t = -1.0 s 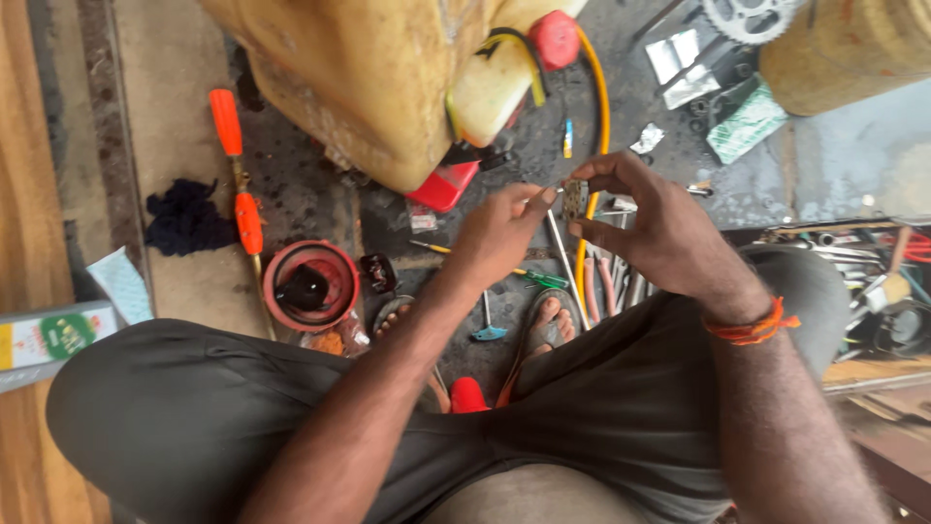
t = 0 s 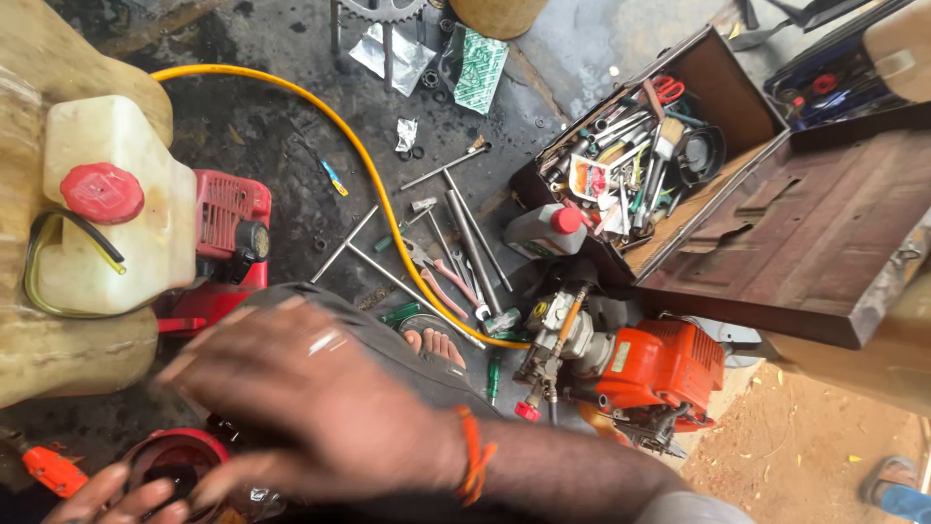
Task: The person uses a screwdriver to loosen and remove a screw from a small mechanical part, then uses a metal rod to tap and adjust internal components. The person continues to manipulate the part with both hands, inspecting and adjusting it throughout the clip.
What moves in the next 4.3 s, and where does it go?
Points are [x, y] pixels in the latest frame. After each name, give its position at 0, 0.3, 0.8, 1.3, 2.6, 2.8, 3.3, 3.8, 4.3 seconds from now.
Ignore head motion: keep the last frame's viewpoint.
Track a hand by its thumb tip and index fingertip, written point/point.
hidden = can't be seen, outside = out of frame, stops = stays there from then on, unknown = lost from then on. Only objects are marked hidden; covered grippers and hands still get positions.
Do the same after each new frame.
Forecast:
small silver metal carburetor part: hidden hidden outside outside hidden hidden hidden hidden [115, 477]
yellow screwdriver shaft: [342, 329] [342, 329] [342, 329] hidden [487, 79] [501, 79] [572, 66] [559, 133] [459, 256]
green screwdriver handle: [400, 311] [400, 311] [400, 311] hidden [308, 291] [332, 287] [361, 345] [352, 387] [352, 387]
left hand: [77, 459]/[131, 422] [26, 484]/[74, 445] outside/[16, 509] outside/[72, 511] [256, 412]/[206, 360] [296, 342]/[273, 320] [352, 354]/[343, 359] [330, 328]/[335, 346] [67, 479]/[127, 418]
right hand: [227, 495]/[195, 374] [383, 352]/[354, 303] [434, 358]/[420, 343] [381, 330]/[383, 319] [260, 326]/[254, 309] [290, 298]/[288, 292] [421, 138]/[418, 149] [407, 145]/[396, 169] [248, 371]/[238, 375]

